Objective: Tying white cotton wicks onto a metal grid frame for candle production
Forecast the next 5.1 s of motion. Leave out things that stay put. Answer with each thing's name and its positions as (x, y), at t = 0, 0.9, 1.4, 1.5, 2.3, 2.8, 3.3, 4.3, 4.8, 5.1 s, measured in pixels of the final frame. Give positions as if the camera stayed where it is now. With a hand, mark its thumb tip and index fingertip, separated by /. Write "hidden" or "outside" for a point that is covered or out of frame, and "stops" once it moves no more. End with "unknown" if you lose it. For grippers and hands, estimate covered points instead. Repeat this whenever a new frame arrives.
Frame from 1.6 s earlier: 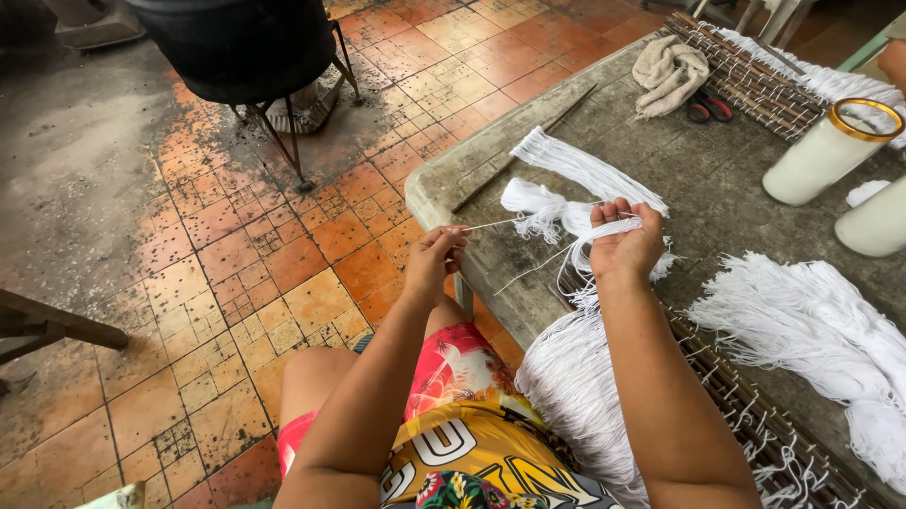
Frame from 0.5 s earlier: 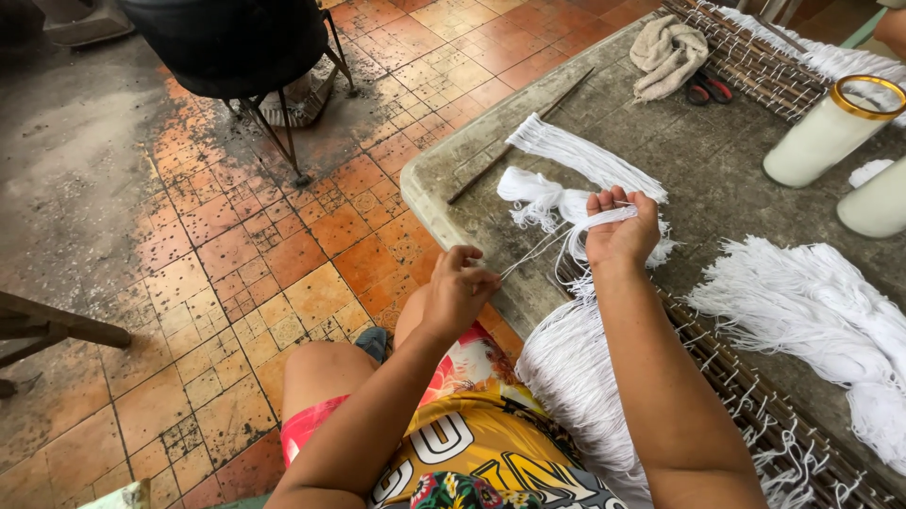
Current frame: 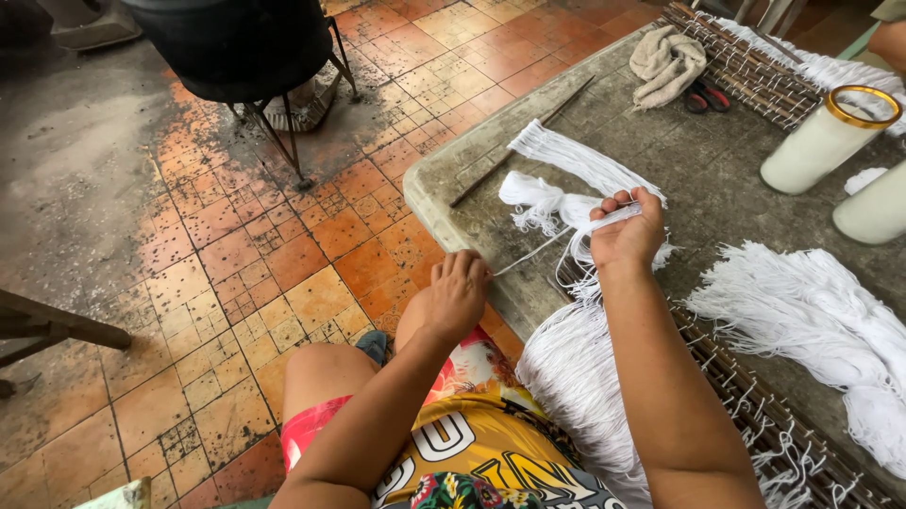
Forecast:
bunch of looped white cotton wicks: (606, 221) (602, 227) (592, 204) (583, 215) (534, 275) (575, 237) (574, 248) (626, 228) (639, 223) (635, 225)
single white cotton wick: (535, 253) (501, 242) (489, 231) (521, 211) (551, 252) (527, 225) (533, 223) hidden hidden hidden
left hand: (492, 275)/(483, 276) (455, 269)/(455, 271) (475, 200)/(492, 185) (508, 194)/(538, 181) (541, 249)/(541, 237) (519, 220)/(514, 215) (525, 228)/(523, 225) (534, 259)/(535, 263) (526, 218)/(527, 214) (535, 214)/(536, 213)
right hand: (640, 187)/(635, 193) (612, 175)/(615, 177) (538, 202)/(544, 199) (529, 211)/(532, 209) (535, 226)/(515, 233) (538, 227)/(537, 229) (537, 222)/(543, 218) (721, 156)/(685, 129) (674, 169)/(685, 146) (669, 169)/(677, 147)

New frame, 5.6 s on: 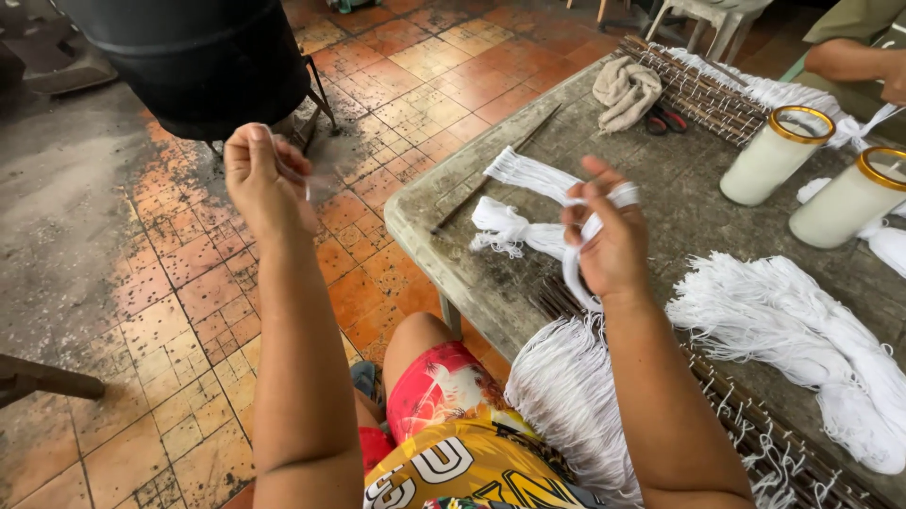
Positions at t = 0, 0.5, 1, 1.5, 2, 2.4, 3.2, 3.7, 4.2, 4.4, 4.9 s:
bunch of looped white cotton wicks: (586, 232) (532, 235) (560, 249) (575, 252) (578, 252) (581, 250) (569, 254) (525, 243) (503, 297) (518, 256) (528, 253)
single white cotton wick: (307, 191) (481, 276) (512, 240) (519, 261) (539, 244) (560, 249) (480, 238) (473, 254) (505, 274) (472, 239) (487, 255)
left hand: (251, 129)/(255, 136) (491, 237)/(492, 238) (471, 265)/(473, 261) (450, 273)/(447, 272) (492, 251)/(493, 255) (534, 272)/(530, 272) (397, 276)/(392, 279) (480, 255)/(479, 244) (496, 276)/(496, 266) (466, 243)/(463, 235) (483, 264)/(482, 258)
right hand: (590, 187)/(591, 164) (489, 253)/(493, 244) (568, 195)/(564, 208) (607, 187)/(602, 197) (608, 186)/(602, 197) (608, 186)/(601, 196) (558, 208)/(563, 204) (478, 245)/(483, 244) (479, 252)/(481, 265) (483, 249)/(486, 248) (490, 245)/(487, 243)

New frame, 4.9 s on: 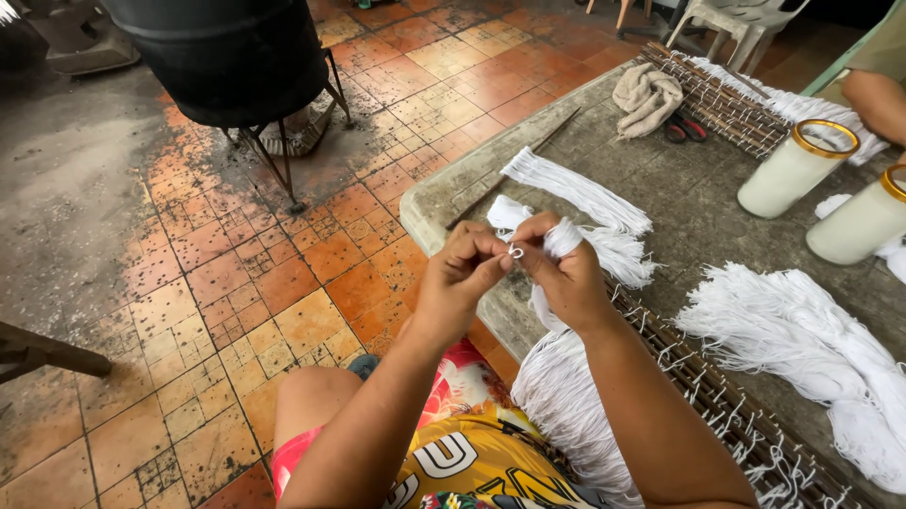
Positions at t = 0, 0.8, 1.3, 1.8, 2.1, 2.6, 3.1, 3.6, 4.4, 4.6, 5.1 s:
bunch of looped white cotton wicks: (555, 252) (535, 285) (665, 247) (553, 262) (545, 265) (530, 261) (562, 277) (576, 273) (584, 259) stops
single white cotton wick: hidden hidden hidden hidden (459, 206) (422, 260) (532, 275) (556, 213) (519, 238) (516, 237) (530, 267)
left hand: (510, 260)/(508, 254) (512, 243)/(509, 234) (488, 238)/(487, 242) (506, 250)/(497, 248) (434, 199)/(435, 203) (454, 222)/(453, 229) (455, 219)/(453, 226) (462, 237)/(458, 241) (462, 253)/(461, 254) (455, 250)/(462, 250) (494, 293)/(488, 286)
right hand: (518, 242)/(515, 240) (537, 267)/(539, 275) (762, 183)/(792, 142) (571, 211)/(541, 220) (569, 216)/(552, 228) (498, 245)/(499, 229) (553, 221)/(550, 225) (598, 204)/(594, 210) (627, 206)/(624, 211) stops

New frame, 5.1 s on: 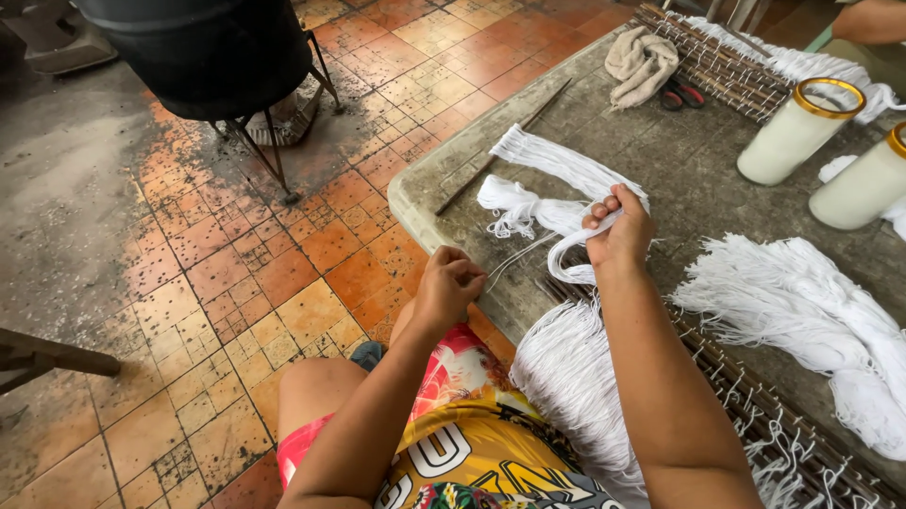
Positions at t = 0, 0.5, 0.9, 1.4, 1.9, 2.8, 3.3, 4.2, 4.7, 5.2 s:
bunch of looped white cotton wicks: (576, 239) (575, 237) (580, 235) (528, 223) (571, 216) (533, 227) (507, 288) (527, 243) (514, 262) (619, 238)
single white cotton wick: (521, 253) (525, 257) (487, 211) (492, 226) (461, 255) (487, 240) (510, 265) (485, 230) (483, 238) hidden
left hand: (485, 281)/(480, 274) (490, 282)/(488, 281) (393, 245)/(392, 246) (490, 224)/(505, 215) (375, 288)/(381, 283) (488, 249)/(482, 242) (506, 264)/(507, 254) (484, 239)/(479, 232) (494, 239)/(491, 230) (477, 232)/(473, 238)
right hand: (620, 185)/(616, 191) (607, 176)/(605, 184) (592, 170)/(597, 171) (474, 240)/(487, 235) (533, 218)/(537, 213) (494, 244)/(496, 236) (481, 234)/(490, 252) (495, 232)/(491, 229) (524, 228)/(522, 248) (717, 152)/(739, 113)

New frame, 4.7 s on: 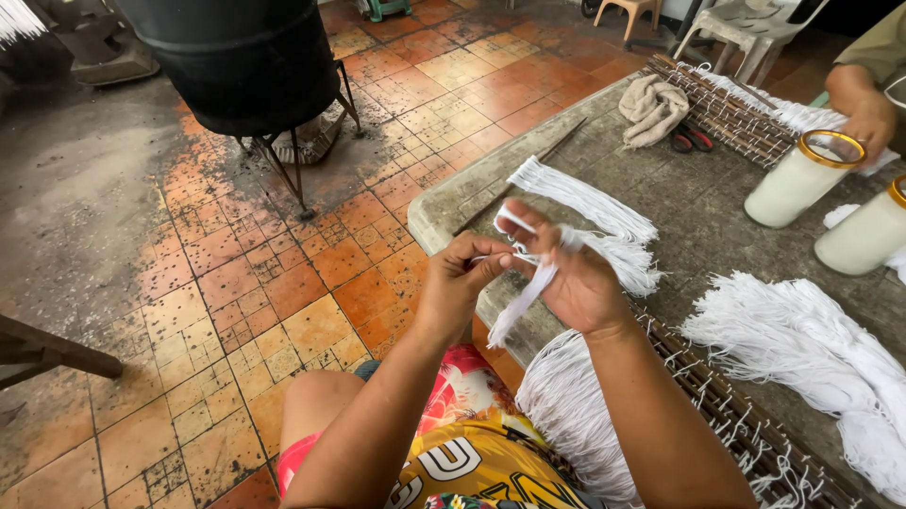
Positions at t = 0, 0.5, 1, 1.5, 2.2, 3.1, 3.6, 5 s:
bunch of looped white cotton wicks: (539, 280) (636, 266) (551, 273) (552, 272) (565, 273) (586, 259) (585, 258) (516, 265)
single white cotton wick: hidden hidden hidden (320, 249) (528, 281) (521, 258) (528, 285) (482, 295)
left hand: (519, 258)/(515, 249) (496, 253)/(492, 259) (519, 247)/(514, 245) (249, 168)/(266, 174) (462, 237)/(466, 240) (478, 273)/(478, 270) (494, 305)/(489, 299) (404, 265)/(410, 251)
right hand: (551, 247)/(547, 267) (732, 190)/(754, 156) (578, 226)/(561, 237) (568, 222)/(561, 227) (574, 221)/(568, 226) (634, 220)/(624, 220) (634, 221)/(625, 221) (497, 292)/(502, 281)

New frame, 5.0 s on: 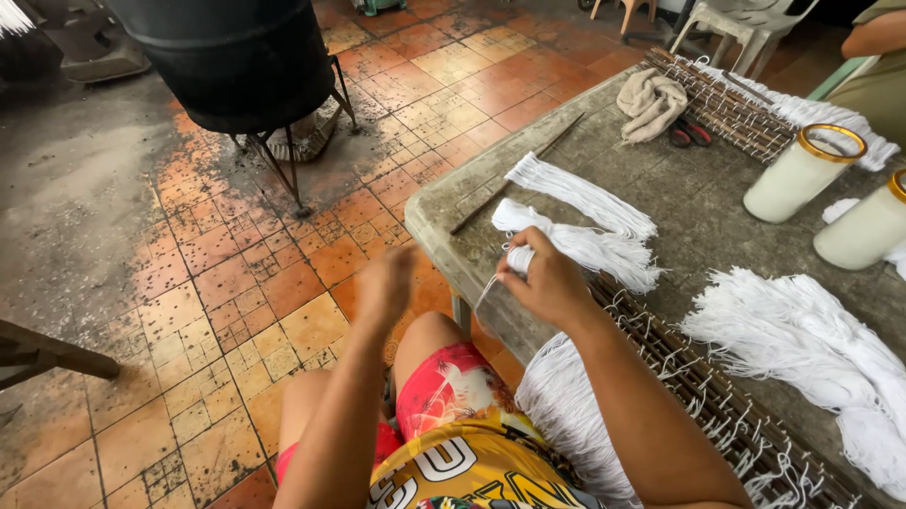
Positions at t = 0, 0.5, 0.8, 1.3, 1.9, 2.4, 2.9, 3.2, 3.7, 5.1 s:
bunch of looped white cotton wicks: (521, 260) (534, 252) (540, 248) (536, 263) (561, 247) (560, 253) (556, 254) (589, 240) (584, 263) (573, 264)
single white cotton wick: (487, 290) (487, 266) (483, 264) (500, 251) (514, 246) (520, 247) hidden hidden hidden hidden
left hand: (408, 261)/(414, 247) (494, 269)/(491, 264) (494, 262)/(488, 258) (503, 252)/(506, 249) (512, 251)/(509, 246) (518, 252)/(514, 244) (546, 243)/(546, 246) (546, 275)/(549, 256) (504, 247)/(501, 246) (464, 234)/(463, 235)
right hand: (502, 287)/(507, 276) (504, 273)/(506, 263) (502, 256)/(503, 253) (507, 255)/(506, 249) (515, 247)/(518, 241) (557, 229)/(549, 239) (517, 279)/(569, 182) (625, 196)/(612, 176) (604, 201)/(616, 184) (596, 207)/(587, 210)

